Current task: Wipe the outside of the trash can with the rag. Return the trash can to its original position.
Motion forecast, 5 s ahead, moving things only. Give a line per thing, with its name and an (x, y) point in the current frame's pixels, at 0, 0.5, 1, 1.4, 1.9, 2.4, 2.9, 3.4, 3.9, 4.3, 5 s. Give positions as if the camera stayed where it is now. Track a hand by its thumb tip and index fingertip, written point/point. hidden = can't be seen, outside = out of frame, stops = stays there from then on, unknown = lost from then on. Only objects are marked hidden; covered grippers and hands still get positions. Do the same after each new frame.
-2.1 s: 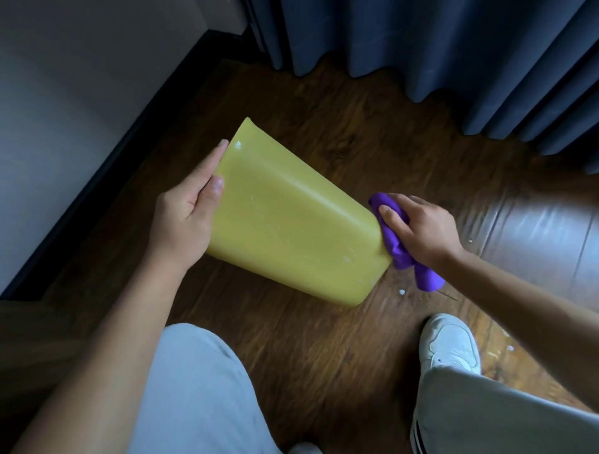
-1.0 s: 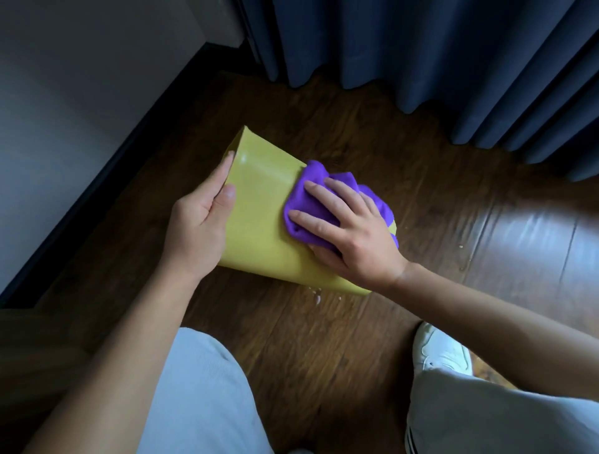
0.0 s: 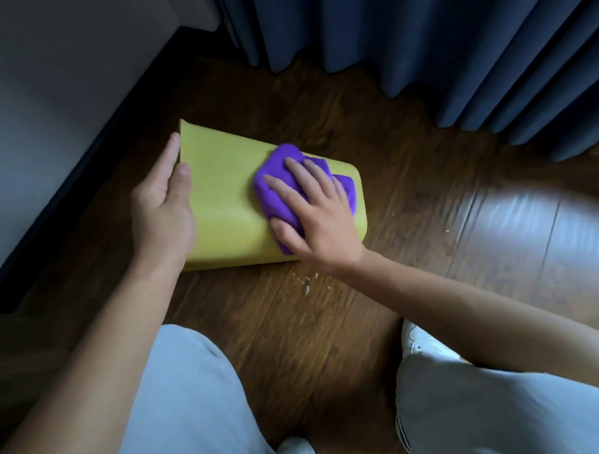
yellow plastic trash can: (262, 201) (259, 203) (261, 200) (253, 198) (263, 182) (266, 195) (240, 206) (167, 211) (159, 212) (170, 203) (177, 215)
purple rag: (299, 194) (368, 230) (356, 208) (354, 241) (369, 164) (334, 139) (303, 177) (222, 160) (205, 146) (189, 127) (168, 99)
left hand: (181, 168)/(176, 138) (175, 166)/(165, 136) (180, 169)/(170, 138) (176, 136)/(168, 112) (218, 110)/(209, 81) (286, 175)/(300, 165) (150, 231)/(127, 215) (61, 267)/(71, 266) (62, 267)/(68, 272) (75, 257)/(78, 255) (41, 236)/(15, 253)
right hand: (275, 218)/(273, 178) (364, 196)/(367, 174) (346, 185)/(350, 159) (346, 245)/(341, 213) (326, 124)/(306, 93) (228, 105)/(283, 74) (227, 123)/(245, 106) (159, 130)/(155, 106) (148, 133)/(140, 111) (144, 121)/(141, 103) (129, 88)/(138, 77)

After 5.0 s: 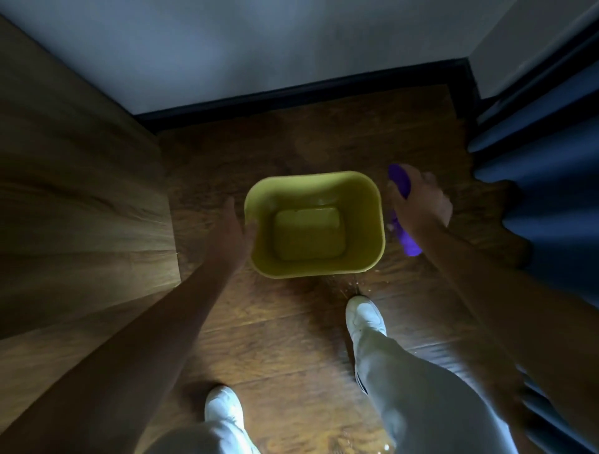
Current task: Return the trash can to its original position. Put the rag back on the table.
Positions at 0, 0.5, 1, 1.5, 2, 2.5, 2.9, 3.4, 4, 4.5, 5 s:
purple rag: (402, 212) (451, 143) hidden hidden hidden hidden hidden hidden hidden hidden hidden
left hand: (256, 220)/(230, 200) (375, 29)/(368, 50) unknown
right hand: (391, 182)/(403, 167) outside unknown

